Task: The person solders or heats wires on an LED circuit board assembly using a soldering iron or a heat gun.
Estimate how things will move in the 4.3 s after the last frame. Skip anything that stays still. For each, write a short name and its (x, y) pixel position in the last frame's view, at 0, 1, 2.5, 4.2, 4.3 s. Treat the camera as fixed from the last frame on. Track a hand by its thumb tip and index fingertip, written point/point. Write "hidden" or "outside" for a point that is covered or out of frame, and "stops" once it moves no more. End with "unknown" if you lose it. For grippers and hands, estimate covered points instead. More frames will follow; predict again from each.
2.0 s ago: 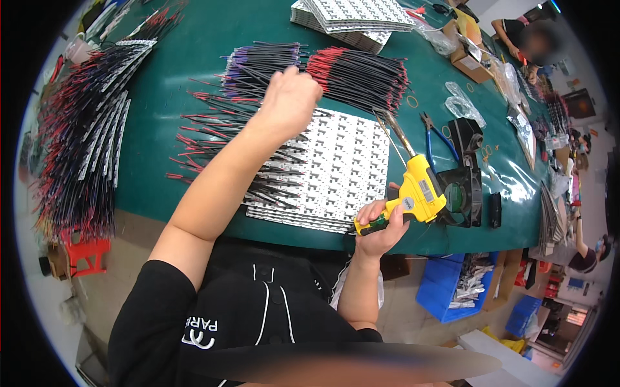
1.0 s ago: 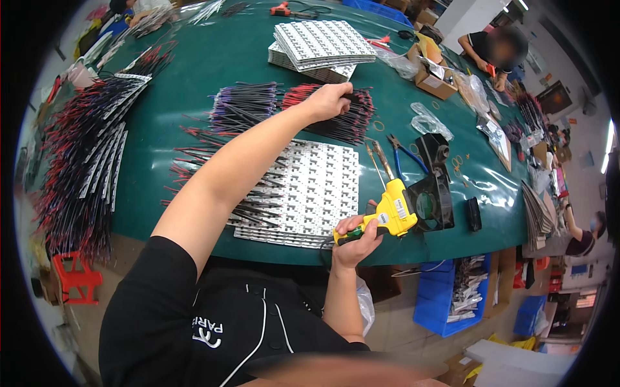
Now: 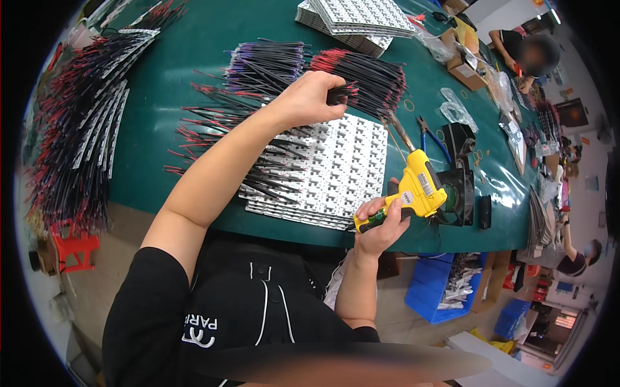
yellow soldering gun: (418, 186) (394, 183) stops
bunch of red-tipped black wires: (329, 94) (320, 109) stops
left hand: (343, 107)/(336, 99) (332, 118)/(331, 108) stops
right hand: (400, 200)/(396, 180) (377, 201)/(371, 188) (372, 203)/(369, 199) stops

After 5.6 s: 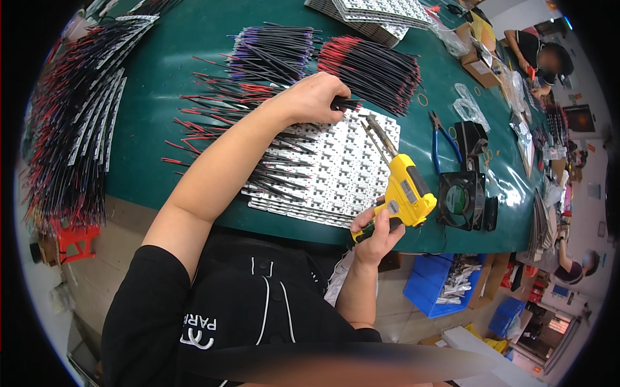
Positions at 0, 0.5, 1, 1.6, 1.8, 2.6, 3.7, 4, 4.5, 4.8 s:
yellow soldering gun: (406, 192) (416, 203) (404, 202) (400, 199) (401, 198) (400, 163) stops
bunch of red-tipped black wires: (329, 103) (324, 39) (325, 111) (319, 85) (320, 87) (323, 93) (326, 91) (324, 93) (325, 91) (325, 82)
left hand: (338, 112)/(341, 100) (336, 42)/(335, 34) (335, 122)/(334, 105) (335, 94)/(331, 80) (335, 95)/(330, 80) (331, 101)/(330, 93) (334, 100)/(333, 88) (334, 101)/(333, 90) (335, 98)/(335, 86) (336, 89)/(338, 77)
right hand: (385, 211)/(381, 199) (394, 222)/(390, 207) (383, 221)/(380, 205) (378, 219)/(376, 202) (379, 219)/(376, 201) (381, 182)/(376, 170) stops

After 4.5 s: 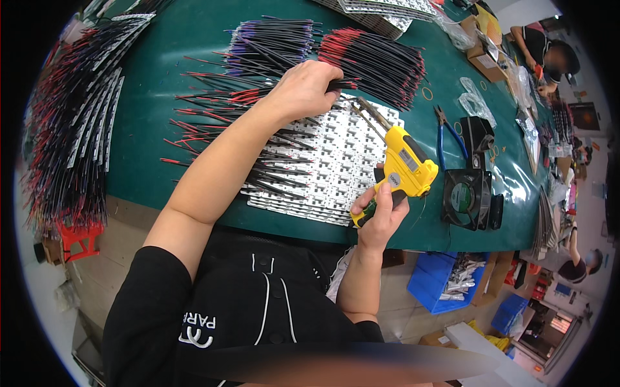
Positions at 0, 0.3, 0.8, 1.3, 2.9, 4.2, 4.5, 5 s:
yellow soldering gun: (406, 164) (406, 161) (423, 172) (424, 172) (403, 163) (403, 166) (400, 165) (413, 171)
bunch of red-tipped black wires: (326, 85) (325, 75) (227, 1) (313, 65) (329, 82) stops
left hand: (336, 92)/(336, 79) (337, 82)/(339, 71) outside (332, 71)/(329, 61) (339, 95)/(335, 89) stops
right hand: (385, 184)/(382, 168) (386, 183)/(380, 165) (407, 192)/(397, 168) (408, 192)/(396, 169) (378, 185)/(374, 185) (380, 187)/(373, 187) (378, 187)/(371, 187) (391, 191)/(385, 178)

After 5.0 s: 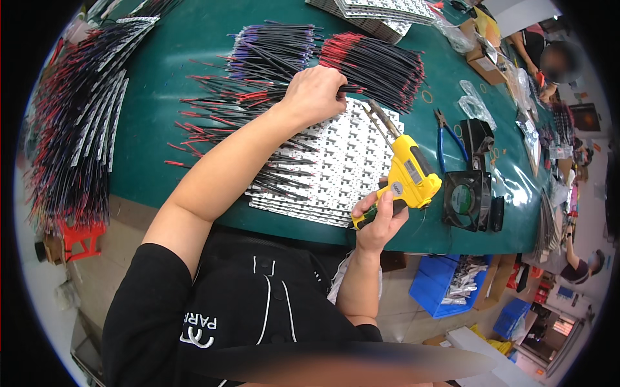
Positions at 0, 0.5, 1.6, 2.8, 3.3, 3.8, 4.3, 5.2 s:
yellow soldering gun: (411, 172) (402, 177) (414, 181) (424, 186) (420, 185) (421, 185) (423, 187) (429, 192)
bunch of red-tipped black wires: (332, 89) (324, 91) (233, 71) (171, 89) (95, 176) (131, 264) (147, 286) (236, 115)
left hand: (341, 99)/(336, 92) (333, 100)/(327, 94) (250, 78)/(250, 70) (191, 62)/(189, 59) (106, 140)/(105, 134) unknown
right hand: (390, 192)/(383, 180) (379, 194)/(374, 188) (393, 195)/(387, 181) (409, 201)/(400, 177) (404, 200)/(399, 177) (403, 197)/(396, 176) (404, 199)/(399, 177) (409, 205)/(405, 180)

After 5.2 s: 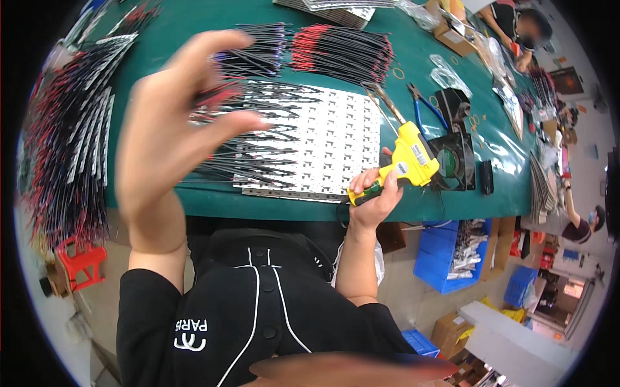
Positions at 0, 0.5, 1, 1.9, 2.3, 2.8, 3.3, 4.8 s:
yellow soldering gun: (412, 157) (407, 154) (407, 154) (388, 170) (379, 171) (386, 174) (380, 173) (387, 185)
bunch of red-tipped black wires: (211, 102) (298, 92) (300, 80) (304, 103) (303, 104) (301, 102) (302, 102) (304, 109)
left hand: (257, 126)/(242, 51) (313, 95)/(310, 86) (312, 85)/(315, 65) (312, 112)/(309, 101) (311, 112)/(309, 102) (311, 110)/(308, 99) (311, 110)/(310, 99) (314, 116)/(312, 104)
right hand: (394, 172)/(386, 149) (390, 170)/(382, 147) (390, 170)/(382, 148) (368, 192)/(364, 179) (361, 191)/(358, 186) (365, 198)/(365, 182) (360, 195)/(359, 190) (367, 206)/(368, 187)

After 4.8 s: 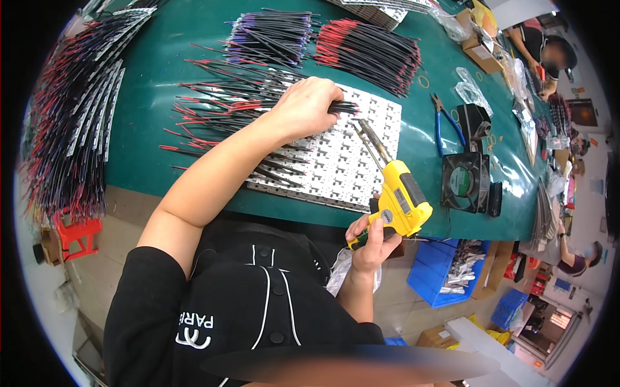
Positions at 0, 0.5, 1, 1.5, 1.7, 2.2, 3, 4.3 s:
yellow soldering gun: (401, 199) (400, 200) (402, 203) (394, 200) (392, 199) (398, 201) (391, 203) (399, 215)
bunch of red-tipped black wires: (326, 106) (323, 102) (326, 106) (326, 109) (325, 109) (326, 110) (323, 112) (319, 122)
left hand: (336, 116)/(335, 103) (332, 112)/(333, 100) (337, 117)/(337, 105) (334, 118)/(336, 104) (333, 120)/(334, 105) (334, 119)/(335, 105) (331, 122)/(334, 110) (331, 130)/(331, 118)
right hand: (377, 218)/(381, 198) (374, 220)/(376, 205) (379, 222)/(379, 207) (370, 219)/(371, 208) (370, 217)/(370, 207) (374, 220)/(380, 201) (367, 222)/(369, 212) (375, 235)/(382, 213)

